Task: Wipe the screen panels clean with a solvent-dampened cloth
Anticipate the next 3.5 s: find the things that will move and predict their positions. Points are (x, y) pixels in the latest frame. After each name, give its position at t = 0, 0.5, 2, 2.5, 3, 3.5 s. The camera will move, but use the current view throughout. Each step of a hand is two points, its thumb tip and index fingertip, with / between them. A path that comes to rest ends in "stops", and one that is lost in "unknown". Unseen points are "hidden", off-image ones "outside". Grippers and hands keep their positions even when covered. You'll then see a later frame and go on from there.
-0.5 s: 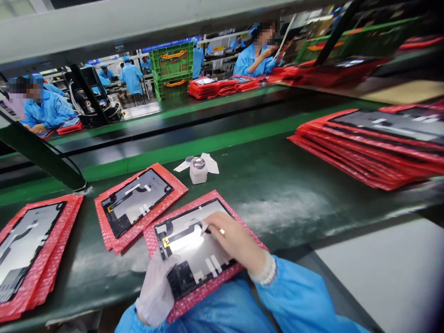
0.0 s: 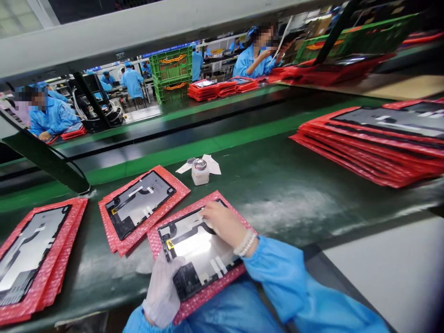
small white wiping cloth: (203, 215) (216, 219) (199, 262) (183, 253) (229, 234) (267, 219)
black screen panel with silver back: (200, 246) (190, 237) (204, 246) (205, 245) (205, 247) (212, 243)
left hand: (187, 253)/(183, 230) (174, 253)/(173, 240) (187, 273)/(198, 267) (187, 274)/(191, 261) (186, 262)/(192, 254) (170, 257)/(175, 238)
right hand: (208, 214)/(201, 217) (220, 216)/(210, 212) (218, 258)/(208, 249) (195, 237)/(189, 233) (233, 246)/(227, 241) (272, 218)/(263, 214)

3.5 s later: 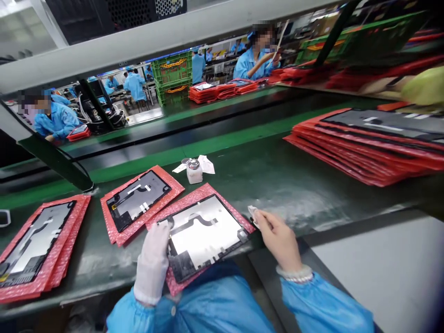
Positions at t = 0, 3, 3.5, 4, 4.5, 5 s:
small white wiping cloth: (254, 215) hidden (231, 221) (274, 222) (237, 227) (200, 226)
black screen panel with silver back: (203, 236) (147, 196) stops
black screen panel with silver back: (36, 242) hidden hidden (209, 246) (205, 244) (208, 240)
red bubble-wrap sleeve: (37, 248) hidden hidden (211, 250) (205, 249) (209, 245)

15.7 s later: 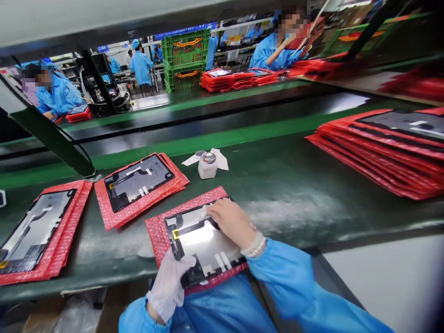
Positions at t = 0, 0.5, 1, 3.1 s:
small white wiping cloth: (207, 211) (219, 213) (295, 200) (218, 201)
left hand: (195, 252)/(192, 230) (198, 254)/(194, 230) (174, 262)/(178, 248) (181, 253)/(179, 239)
right hand: (209, 207)/(208, 212) (221, 204)/(221, 211) (301, 198)/(293, 191) (222, 201)/(218, 203)

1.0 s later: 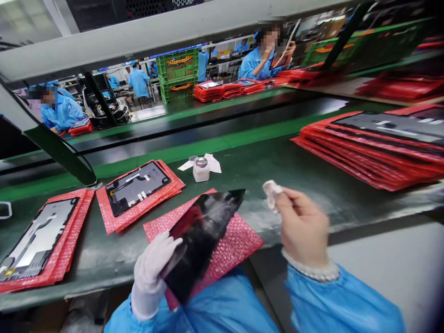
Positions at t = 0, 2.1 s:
small white wiping cloth: (273, 194) (212, 202)
left hand: (171, 258)/(175, 245) (177, 250)/(176, 238)
right hand: (276, 192)/(272, 187) (215, 201)/(213, 203)

